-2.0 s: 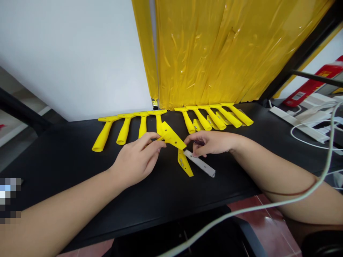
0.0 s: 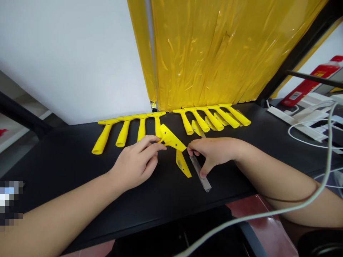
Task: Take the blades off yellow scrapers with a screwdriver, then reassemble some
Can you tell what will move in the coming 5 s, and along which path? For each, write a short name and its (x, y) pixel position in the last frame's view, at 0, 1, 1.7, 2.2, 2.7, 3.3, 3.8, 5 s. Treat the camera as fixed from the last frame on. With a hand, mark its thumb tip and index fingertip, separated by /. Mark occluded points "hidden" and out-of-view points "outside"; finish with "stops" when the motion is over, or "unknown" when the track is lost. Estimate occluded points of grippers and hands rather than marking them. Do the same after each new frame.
metal scraper blade: (200, 173) (208, 188) (197, 163) (187, 162) (189, 163) (190, 164) (186, 163) (186, 162)
small screwdriver: hidden (225, 212) (208, 174) (202, 178) (202, 179) (202, 179) (202, 180) (232, 178)
right hand: (203, 180)/(194, 159) (221, 210)/(210, 205) (202, 170)/(199, 168) (193, 175)/(192, 173) (194, 176)/(191, 173) (198, 174)/(195, 176) (196, 175)/(192, 176) (189, 179)/(184, 174)

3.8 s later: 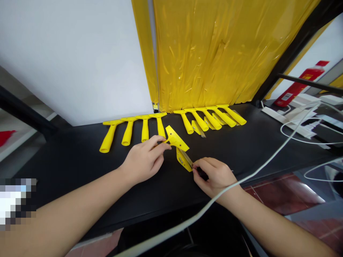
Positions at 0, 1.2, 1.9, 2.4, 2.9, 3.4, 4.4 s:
yellow scraper handle: (170, 140) (167, 141) (147, 184) (148, 181) (144, 181) stops
metal scraper blade: (188, 159) (188, 158) (186, 155) (187, 155) (186, 155) (194, 152) (192, 152)
small screwdriver: (203, 173) (230, 171) (209, 172) (196, 172) (198, 172) (197, 171) (195, 170)
left hand: (161, 152)/(169, 149) (160, 154)/(167, 150) (167, 156)/(170, 154) (171, 155)/(176, 151) (174, 158)/(178, 156) (178, 160)/(184, 160) (173, 154)/(175, 153)
right hand: (197, 169)/(194, 171) (191, 174)/(186, 169) (186, 169)/(191, 172) (189, 166)/(192, 171) (190, 169)/(190, 170) (196, 167)/(193, 164) (192, 167)/(188, 165)

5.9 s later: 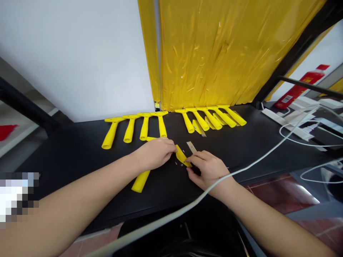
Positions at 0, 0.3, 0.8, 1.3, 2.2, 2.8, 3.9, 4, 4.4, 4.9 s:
yellow blade cover plate: (182, 156) (181, 157) (180, 158) (180, 159) (183, 160) (183, 161) (184, 160) (184, 163) (182, 161) (182, 161)
metal scraper blade: (192, 149) (192, 149) (192, 149) (192, 149) (192, 149) (197, 157) (194, 152) (193, 152) (196, 158) (215, 175)
small screwdriver: (196, 170) (195, 170) (194, 174) (226, 171) (219, 143) (193, 148) (199, 149) (199, 150) (213, 165) (237, 194)
left hand: (172, 152)/(176, 155) (170, 151)/(176, 155) (170, 152)/(176, 155) (170, 155)/(176, 160) (176, 161)/(174, 164) (178, 164)/(171, 163) (179, 163)/(180, 160) (180, 166)/(183, 163) (178, 170)/(182, 169) (164, 151)/(163, 150)
right hand: (191, 167)/(187, 165) (190, 167)/(187, 167) (189, 169)/(186, 170) (189, 172)/(185, 176) (188, 152)/(187, 153) (187, 157)/(187, 155) (200, 161)/(195, 152) (200, 160)/(194, 151) (205, 169)/(198, 166) (230, 191)/(212, 181)

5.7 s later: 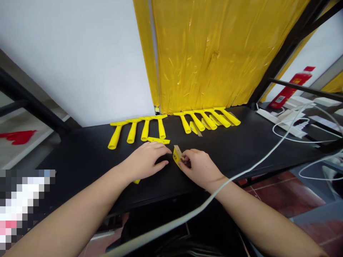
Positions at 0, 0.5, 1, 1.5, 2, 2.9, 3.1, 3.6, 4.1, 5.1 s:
yellow scraper handle: (138, 181) (138, 181) (138, 181) (138, 181) (138, 181) (138, 181) (138, 181) (145, 166) (162, 133) (172, 129)
yellow blade cover plate: (176, 157) (177, 160) (176, 162) (177, 162) (176, 153) (179, 129) stops
metal scraper blade: (180, 153) (181, 159) (181, 160) (182, 163) (178, 151) (181, 128) stops
small screwdriver: (187, 163) (220, 125) (205, 118) (195, 113) (201, 114) (200, 116) (200, 116) hidden hidden hidden
left hand: (167, 161)/(172, 155) (174, 160)/(180, 151) (174, 158)/(179, 152) (180, 167)/(186, 161) (176, 155)/(179, 155) (178, 131)/(180, 130) (177, 125)/(179, 124) (152, 162)/(149, 159) (165, 127)/(165, 123) (174, 124)/(174, 122)
right hand: (181, 162)/(183, 164) (212, 120)/(212, 118) unknown

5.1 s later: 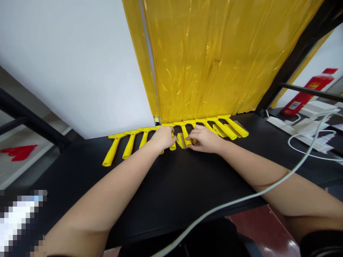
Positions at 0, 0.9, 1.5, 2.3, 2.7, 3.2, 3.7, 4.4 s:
small screwdriver: hidden (211, 112) (190, 138) (193, 133) (193, 132) (191, 128) (197, 123) (177, 146)
yellow scraper with blade: (157, 142) (157, 142) (157, 142) (157, 142) (152, 145) (156, 175) (148, 176) (158, 175)
left hand: (175, 136)/(175, 133) (164, 148)/(166, 141) (175, 152)/(180, 144) (161, 146)/(160, 140) (162, 149)/(161, 142) (170, 162)/(163, 158) (154, 178)/(162, 159) (171, 177)/(168, 170)
right hand: (189, 146)/(188, 142) (211, 101)/(203, 108) (186, 144)/(185, 140) (189, 136)/(189, 133) (190, 137)/(189, 135) (189, 132)/(188, 129) (191, 125)/(190, 122) (175, 143)/(179, 134)

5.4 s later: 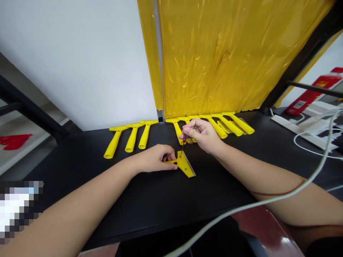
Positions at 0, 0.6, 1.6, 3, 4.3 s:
small screwdriver: (184, 142) (184, 146) (182, 148) stops
yellow scraper with blade: (172, 162) (171, 163) (167, 164) (163, 191) (159, 191)

